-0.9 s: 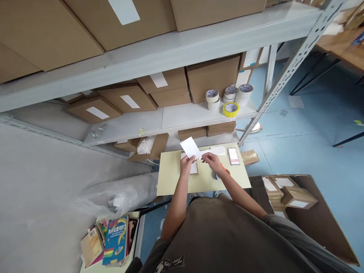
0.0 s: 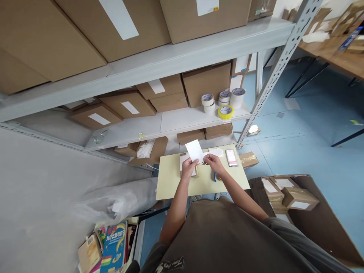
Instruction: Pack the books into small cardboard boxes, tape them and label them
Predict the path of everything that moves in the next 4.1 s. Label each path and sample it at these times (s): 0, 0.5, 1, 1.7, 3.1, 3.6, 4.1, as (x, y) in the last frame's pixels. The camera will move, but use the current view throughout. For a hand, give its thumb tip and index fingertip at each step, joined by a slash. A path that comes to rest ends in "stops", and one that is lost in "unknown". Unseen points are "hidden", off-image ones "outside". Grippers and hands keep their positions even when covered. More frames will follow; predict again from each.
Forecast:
white shipping label: (195, 151) (199, 168) (195, 149) (195, 150) (189, 158) (152, 162) (121, 178)
white label backing paper: hidden hidden hidden hidden (192, 155) (162, 159) (127, 156)
left hand: (199, 159)/(198, 157) (196, 164)/(194, 162) (193, 156)/(191, 156) (193, 156)/(191, 156) (187, 157)/(190, 158) (148, 164)/(151, 165) (122, 181)/(127, 181)
right hand: (204, 158)/(204, 160) (207, 162)/(207, 162) (205, 160)/(204, 161) (204, 159)/(205, 161) (197, 158)/(200, 161) (169, 157)/(174, 155) unknown

